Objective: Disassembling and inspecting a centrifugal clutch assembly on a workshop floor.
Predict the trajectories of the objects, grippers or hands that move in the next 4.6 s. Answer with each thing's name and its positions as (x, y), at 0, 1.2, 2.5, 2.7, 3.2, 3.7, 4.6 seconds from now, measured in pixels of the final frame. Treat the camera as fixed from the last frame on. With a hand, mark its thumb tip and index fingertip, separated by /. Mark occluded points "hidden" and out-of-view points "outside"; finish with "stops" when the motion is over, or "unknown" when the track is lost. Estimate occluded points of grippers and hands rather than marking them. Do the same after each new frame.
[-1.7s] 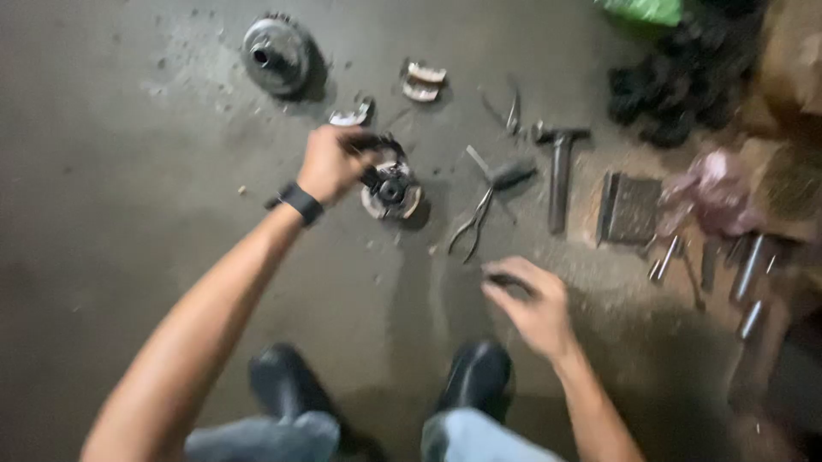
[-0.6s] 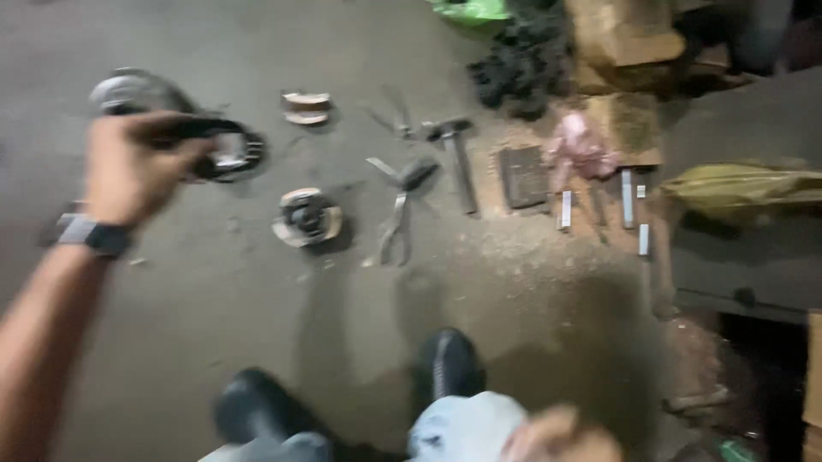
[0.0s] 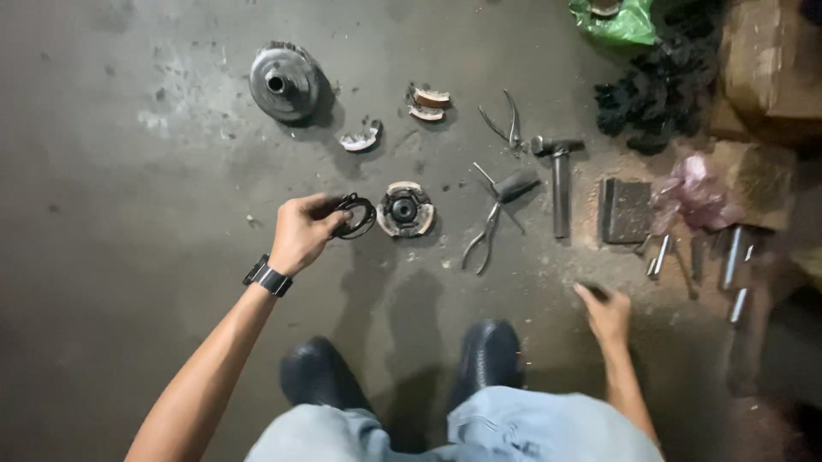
thin plain metal ring: (355, 218) (357, 224) (443, 195) stops
dark ring plate with tabs: (352, 216) (355, 224) (413, 216) (448, 203) (469, 224) (401, 232) (397, 232)
metal retaining ring plate with three eyelets: (352, 216) (357, 222) (393, 227) (389, 232) (348, 264) (341, 273) (341, 273)
left hand: (349, 212)/(347, 198) (336, 220)/(337, 212) (376, 223)/(382, 219) (366, 225)/(374, 224) (351, 260)/(344, 256) (391, 254)/(396, 260) (382, 254)/(373, 259)
right hand: (571, 288)/(578, 282) (419, 227)/(420, 215) (429, 217)/(435, 210) (449, 213)/(453, 204) (456, 224)/(458, 215) (422, 241)/(426, 233) (422, 235)/(428, 233)

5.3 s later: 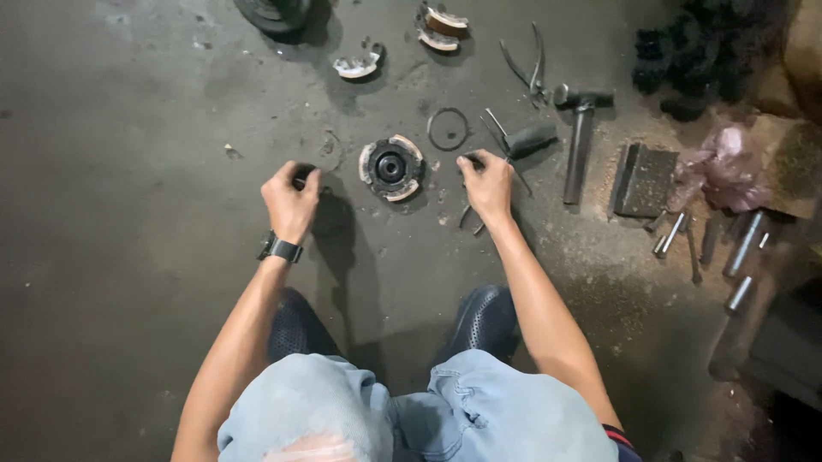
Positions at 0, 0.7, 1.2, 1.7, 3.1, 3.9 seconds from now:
thin plain metal ring: (447, 128) (441, 123) (393, 169) hidden hidden hidden
metal retaining ring plate with three eyelets: (326, 210) (331, 203) (329, 206) (374, 183) (390, 156) (390, 156)
left hand: (319, 172)/(312, 172) (319, 205)/(304, 190) (307, 203)/(304, 196) (342, 186)/(347, 180) (338, 177)/(336, 168) (324, 161)/(313, 154)
right hand: (461, 156)/(466, 155) (454, 129)/(459, 121) (414, 165)/(420, 158) (414, 165)/(410, 172) (425, 191)/(428, 187) (472, 212)/(512, 199)

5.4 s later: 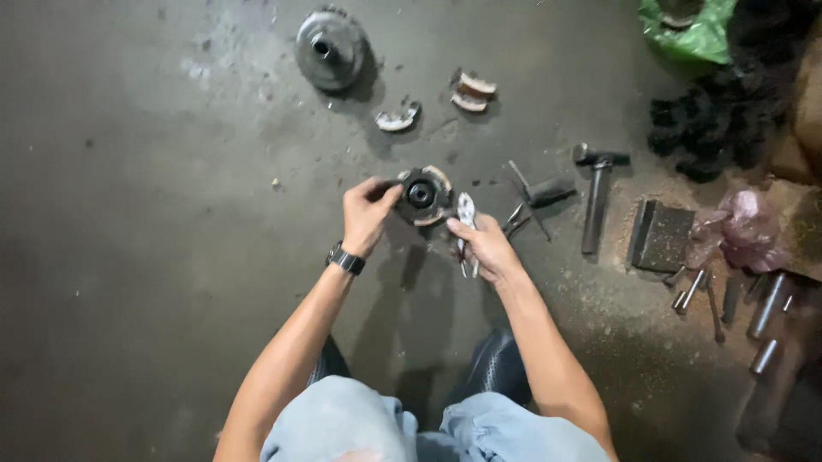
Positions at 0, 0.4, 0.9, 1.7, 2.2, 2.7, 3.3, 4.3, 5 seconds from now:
short metal pliers: (466, 231) (440, 206) (429, 217) (420, 226) (413, 223) (429, 232) (465, 241) (431, 230) (435, 236)
left hand: (397, 190)/(396, 187) (403, 210)/(404, 210) (413, 231)/(406, 221) (389, 201)/(388, 197) (398, 209)/(393, 201) (381, 234)/(377, 217) (406, 196)/(390, 192) (413, 202)/(409, 205) (418, 201)/(412, 206)
right hand: (454, 219)/(453, 222) (449, 201)/(443, 219) (454, 211)/(454, 226) (411, 226)/(419, 238) (412, 219)/(416, 236) (429, 227)/(430, 241) (463, 243)/(448, 245) (426, 238)/(433, 249) (429, 244)/(434, 252)

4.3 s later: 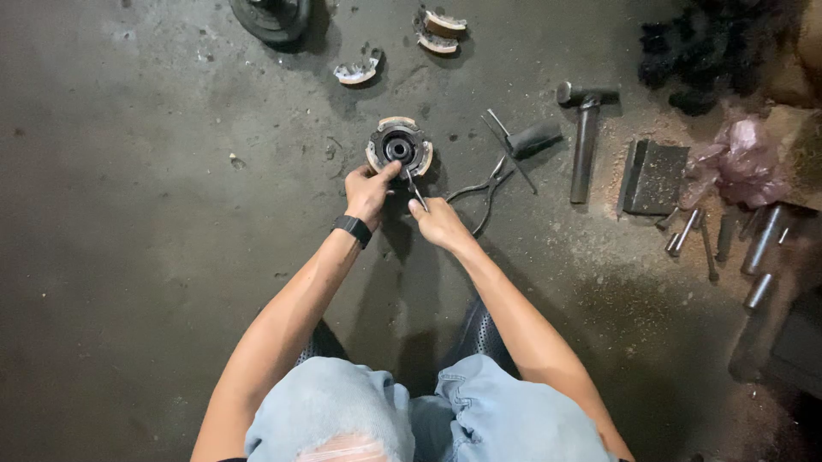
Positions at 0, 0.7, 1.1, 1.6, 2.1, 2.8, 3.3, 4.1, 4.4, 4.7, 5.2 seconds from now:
short metal pliers: (417, 194) (422, 200) (424, 194) (428, 198) (427, 197) (427, 195) (423, 196) (424, 197) (423, 198) (425, 209) (435, 200)
left hand: (396, 165)/(392, 168) (401, 164)/(396, 169) (394, 162)/(394, 168) (340, 201)/(336, 190) (345, 203)/(340, 195) (358, 208)/(357, 196) (377, 187)/(371, 178) (401, 182)/(408, 166) (402, 187)/(405, 167) (396, 185)/(400, 168) (391, 193)/(404, 176)
right hand: (412, 202)/(421, 214) (416, 209)/(422, 217) (416, 203)/(422, 210) (421, 204)/(426, 213) (420, 204)/(425, 214) (419, 203)/(425, 212) (416, 204)/(422, 214) (417, 205)/(423, 211) (416, 205)/(423, 212) (422, 221)/(426, 216) (438, 188)/(441, 201)

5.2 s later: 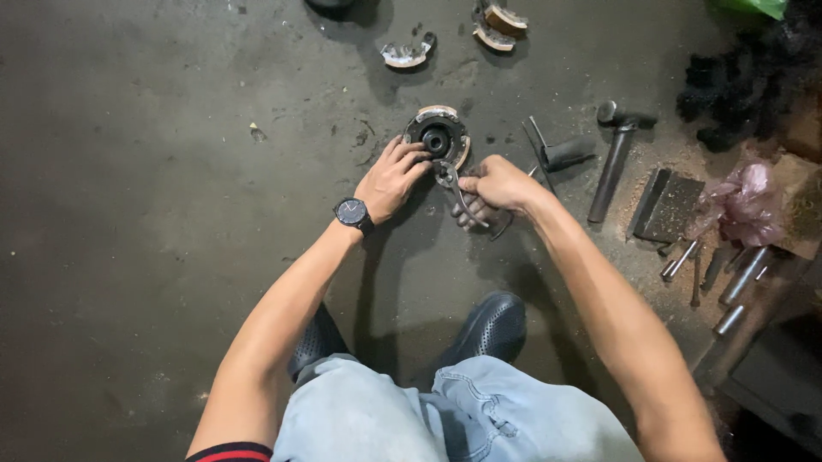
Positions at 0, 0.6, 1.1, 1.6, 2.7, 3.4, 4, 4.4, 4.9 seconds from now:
short metal pliers: (456, 191) (459, 190) (460, 189) (462, 188) (488, 160) (465, 160) (446, 151) (426, 147) (410, 155)
left hand: (412, 178)/(429, 162) (418, 184)/(437, 165) (420, 182)/(438, 164) (422, 180)/(439, 162) (427, 187)/(430, 144) (344, 125)/(338, 115) (359, 128)/(353, 114) (386, 127)/(382, 119) (388, 135)/(385, 132)
right hand: (461, 179)/(462, 193) (462, 179)/(472, 178) (461, 181)/(471, 177) (464, 177)/(466, 173) (479, 171)/(480, 173) (454, 163)/(446, 174) (439, 157)/(431, 175) (427, 149)/(433, 167) (409, 161)/(415, 174)

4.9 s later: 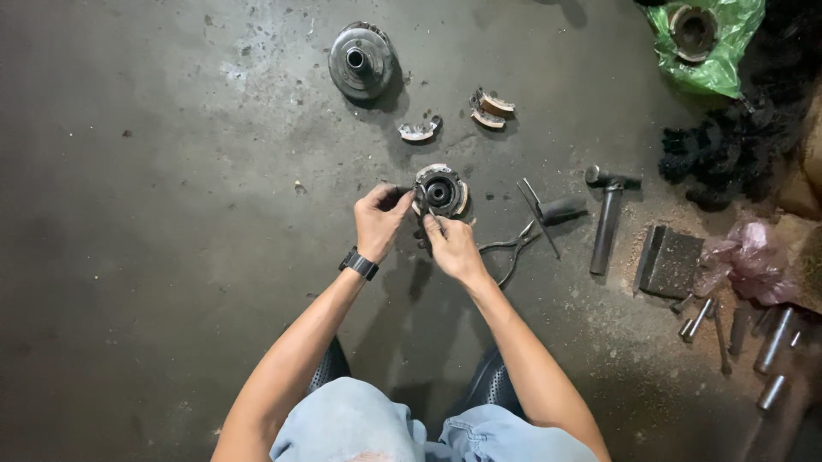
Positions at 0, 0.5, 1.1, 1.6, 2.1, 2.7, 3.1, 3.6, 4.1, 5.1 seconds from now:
short metal pliers: (428, 212) (428, 211) (490, 206) (497, 210) (463, 243) (455, 241) stops
left hand: (409, 195)/(407, 193) (415, 200)/(411, 191) (378, 211)/(369, 207) (437, 199)/(437, 207) (434, 203)/(428, 206) (435, 208)/(429, 209) (436, 206)/(432, 210) (411, 211)/(407, 209) (381, 216)/(374, 206) (444, 210)/(441, 203)
right hand: (426, 216)/(432, 229) (431, 217)/(433, 232) (482, 212)/(482, 227) (490, 218)/(489, 226) (460, 250)/(459, 269) (451, 251)/(455, 266) (449, 248)/(455, 259) (452, 243)/(456, 251) stops

